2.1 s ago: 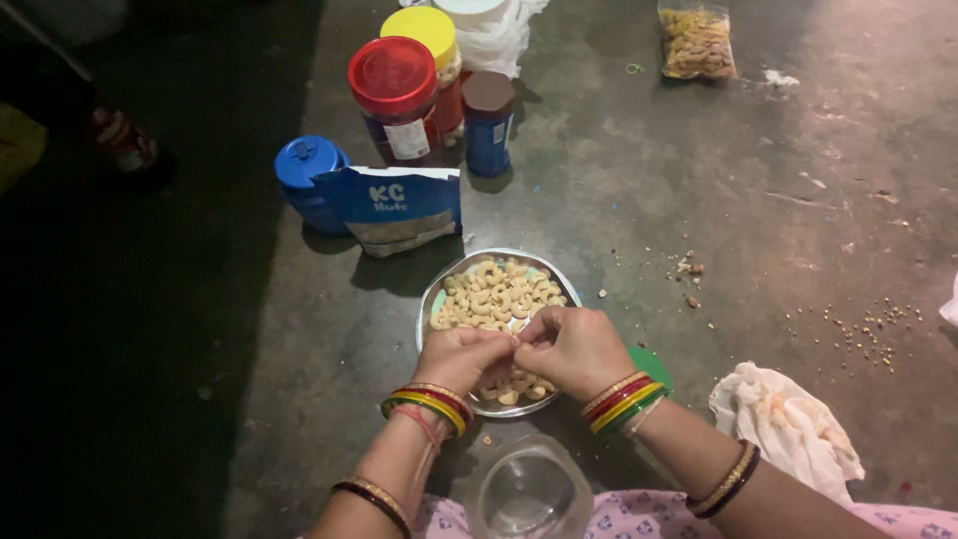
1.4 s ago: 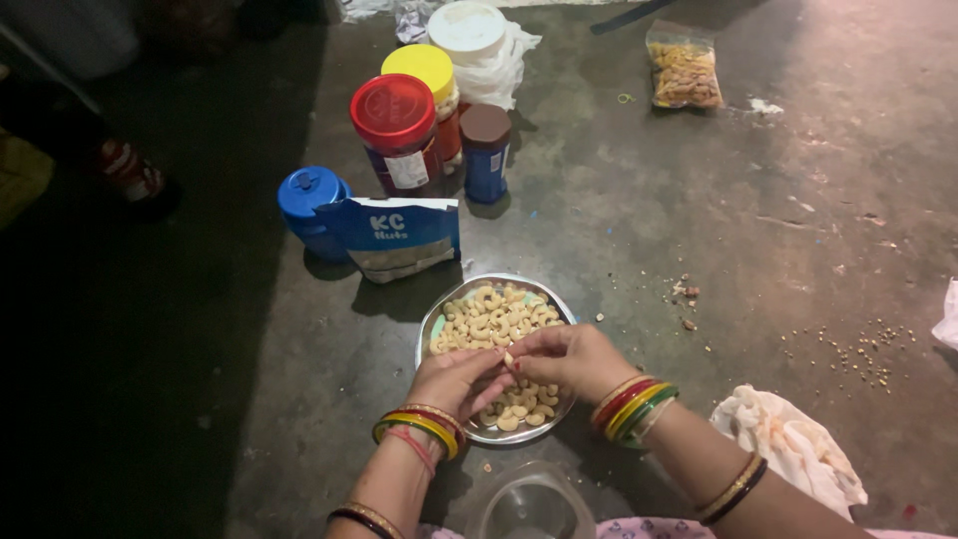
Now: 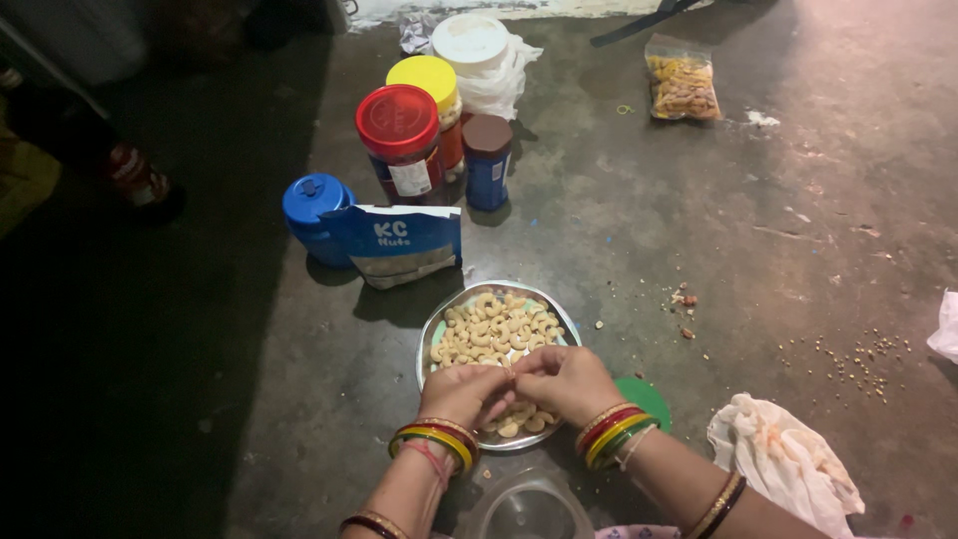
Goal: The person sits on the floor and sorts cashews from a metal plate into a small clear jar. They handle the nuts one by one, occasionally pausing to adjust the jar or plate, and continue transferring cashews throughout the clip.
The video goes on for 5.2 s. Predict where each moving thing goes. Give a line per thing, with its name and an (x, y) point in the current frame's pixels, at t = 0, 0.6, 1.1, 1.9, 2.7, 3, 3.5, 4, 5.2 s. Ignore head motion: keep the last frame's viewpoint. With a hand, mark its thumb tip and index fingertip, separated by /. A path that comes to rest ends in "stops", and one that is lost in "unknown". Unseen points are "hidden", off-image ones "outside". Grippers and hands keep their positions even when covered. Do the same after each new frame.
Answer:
left hand: (506, 370)/(510, 375) (485, 352)/(489, 353) (489, 354)/(499, 353) (502, 347)/(508, 343) (500, 352)/(507, 351) (506, 355)/(509, 350) (511, 357)/(514, 352) (495, 351)/(512, 343) (508, 361)/(518, 364)
right hand: (517, 381)/(515, 376) (554, 337)/(541, 333) (555, 331)/(557, 327) (526, 358)/(523, 347) (523, 365)/(509, 340) (525, 357)/(523, 345) (525, 359)/(526, 356) (540, 338)/(524, 339) (525, 362)/(518, 353)

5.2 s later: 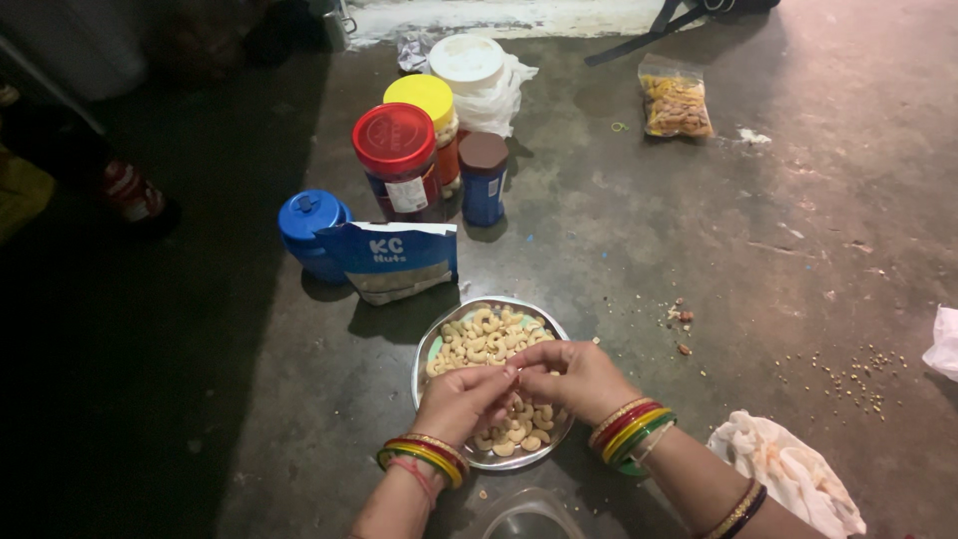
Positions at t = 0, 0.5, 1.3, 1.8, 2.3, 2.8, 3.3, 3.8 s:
cashew nut: (512, 371) (517, 377) (504, 390) (514, 383) (517, 380) (513, 383) (500, 394) hidden
left hand: (504, 376)/(514, 379) (510, 383)/(522, 380) (496, 369)/(513, 370) (508, 379)/(513, 372) (506, 376)/(511, 371) (505, 375)/(513, 375) (488, 367)/(501, 363) (481, 356)/(502, 361)
right hand: (521, 377)/(514, 368) (531, 369)/(521, 367) (544, 349)/(531, 358) (531, 366)/(517, 363) (531, 380)/(522, 367) (532, 367)/(523, 363) (535, 370)/(511, 360) (600, 320)/(612, 331)

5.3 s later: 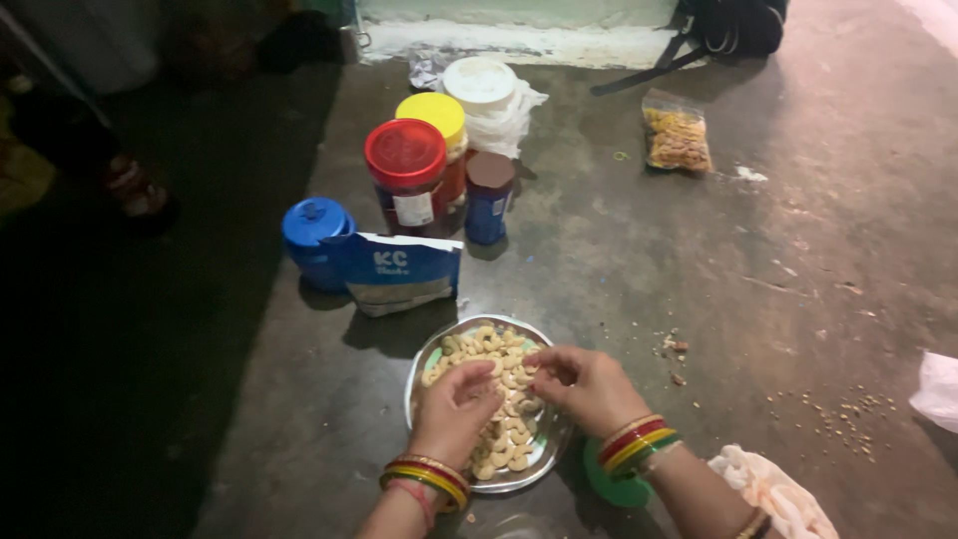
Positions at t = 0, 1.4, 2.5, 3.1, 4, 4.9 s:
small clear plastic jar: (518, 530) (518, 530) (518, 530) (518, 530) (518, 530) (464, 432)
round steel plate of cashews: (489, 403) (489, 403) (489, 403) (489, 403) (489, 403) (522, 421)
cashew nut: hidden hidden hidden (529, 372) (549, 376) hidden
left hand: (502, 387)/(495, 361) (469, 367)/(477, 372) (468, 354)/(480, 383) (480, 379)/(484, 368) (449, 410)/(422, 372) (430, 404)/(442, 365)
right hand: (535, 381)/(530, 367) (544, 373)/(553, 371) (527, 406)/(553, 410) (534, 383)/(536, 373) (549, 384)/(553, 380) (581, 388)/(571, 346)

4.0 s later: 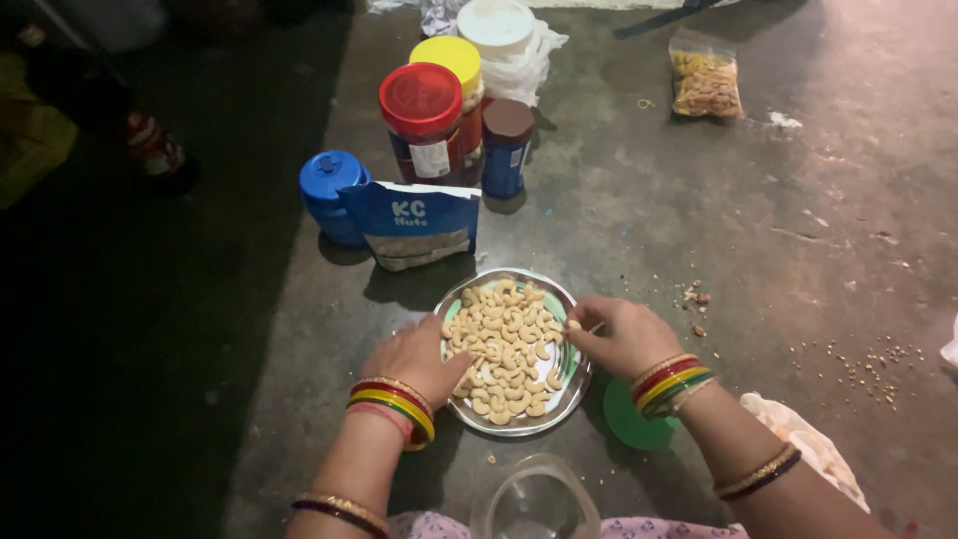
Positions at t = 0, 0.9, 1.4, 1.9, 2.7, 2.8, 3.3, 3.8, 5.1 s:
small clear plastic jar: (534, 502) (491, 366) (476, 335) (517, 334) (650, 228) (646, 233) (652, 222) (662, 216) (730, 179)
round steel plate of cashews: (510, 352) (544, 370) (586, 371) (571, 360) stops
left hand: (471, 356)/(443, 320) (453, 346)/(463, 310) (476, 323)/(438, 266) (475, 292)/(472, 277) (500, 285)/(497, 266) (505, 284)/(503, 262) (499, 287)/(503, 269) (486, 264)/(460, 212) (463, 246)/(438, 202)
right hand: (571, 333)/(575, 329) (603, 338)/(594, 296) (630, 307)/(632, 276) (537, 391)/(528, 272) (632, 246)/(700, 172) (630, 243)/(683, 179) (615, 248)/(671, 165) (620, 248)/(665, 174) (774, 154)/(774, 145)

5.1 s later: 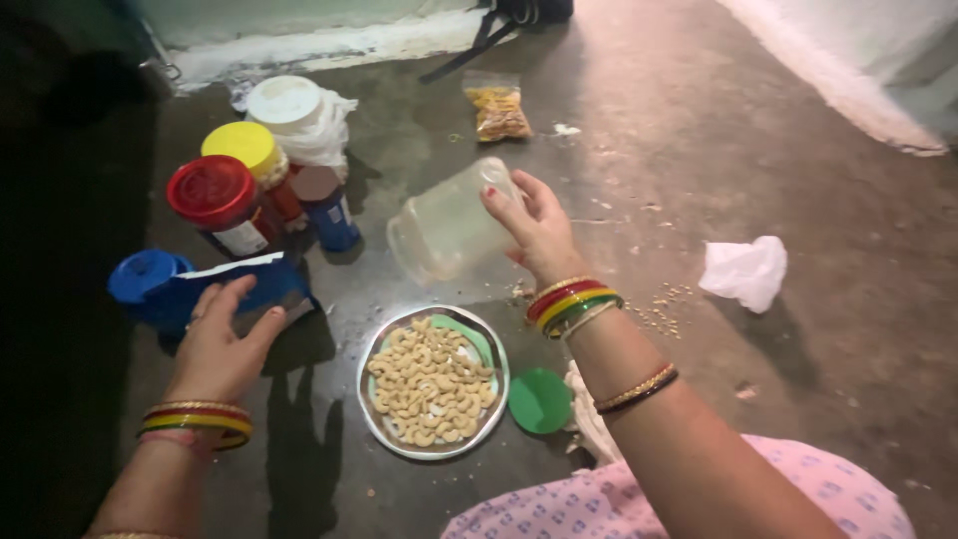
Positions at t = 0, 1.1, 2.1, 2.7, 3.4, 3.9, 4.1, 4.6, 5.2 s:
small clear plastic jar: (455, 222) (398, 361) (423, 391) (358, 394) (345, 461) (291, 535) outside (332, 536) (324, 503)
left hand: (278, 316)/(247, 279) (427, 411)/(315, 321) (441, 440)/(370, 346) (366, 450)/(316, 345) (352, 513)/(305, 406) outside/(236, 486) outside/(245, 516) outside/(282, 496) outside/(272, 460)
right hand: (491, 192)/(516, 175) (465, 310)/(402, 338) (465, 330)/(436, 337) (451, 375)/(445, 360) (438, 408)/(425, 368) (448, 433)/(434, 388) (448, 452)/(433, 410) (457, 492)/(432, 456) (425, 460)/(411, 448)

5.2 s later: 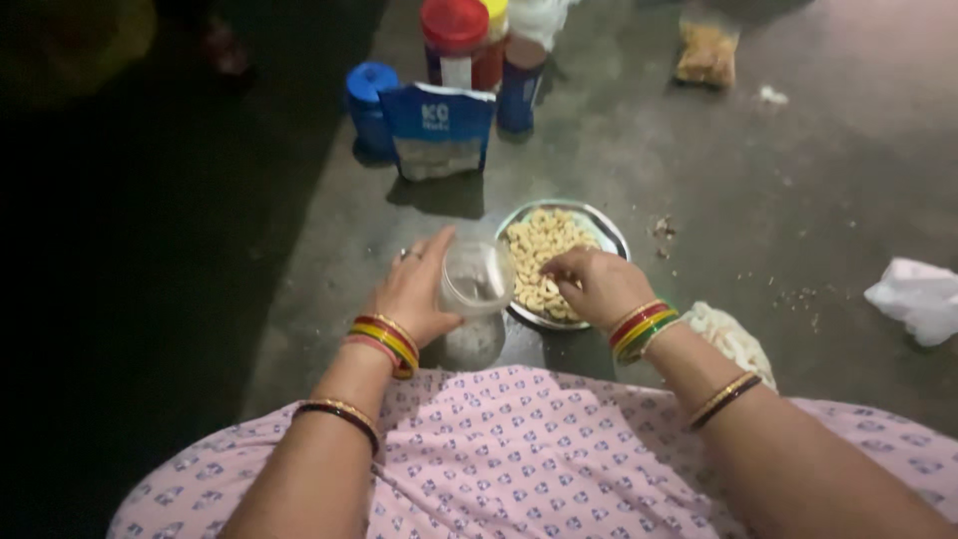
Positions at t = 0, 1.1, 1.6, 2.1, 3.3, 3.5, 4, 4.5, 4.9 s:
cashew nut: hidden hidden (535, 284) (501, 251) (476, 293) (475, 295) (469, 294) (474, 296) (477, 297)
left hand: (456, 322)/(448, 231) (477, 321)/(457, 230) (479, 324)/(476, 238) (481, 327)/(476, 234) (481, 325)/(478, 236) (482, 326)/(481, 241) (481, 315)/(466, 220) (485, 305)/(438, 226) (490, 311)/(442, 229)
right hand: (558, 281)/(546, 272) (563, 287)/(547, 277) (542, 286)/(537, 274) (518, 263)/(502, 238) (564, 225)/(573, 243) (531, 262)/(533, 268) (546, 238)/(549, 237) (565, 222)/(570, 251) (551, 292)/(544, 270)

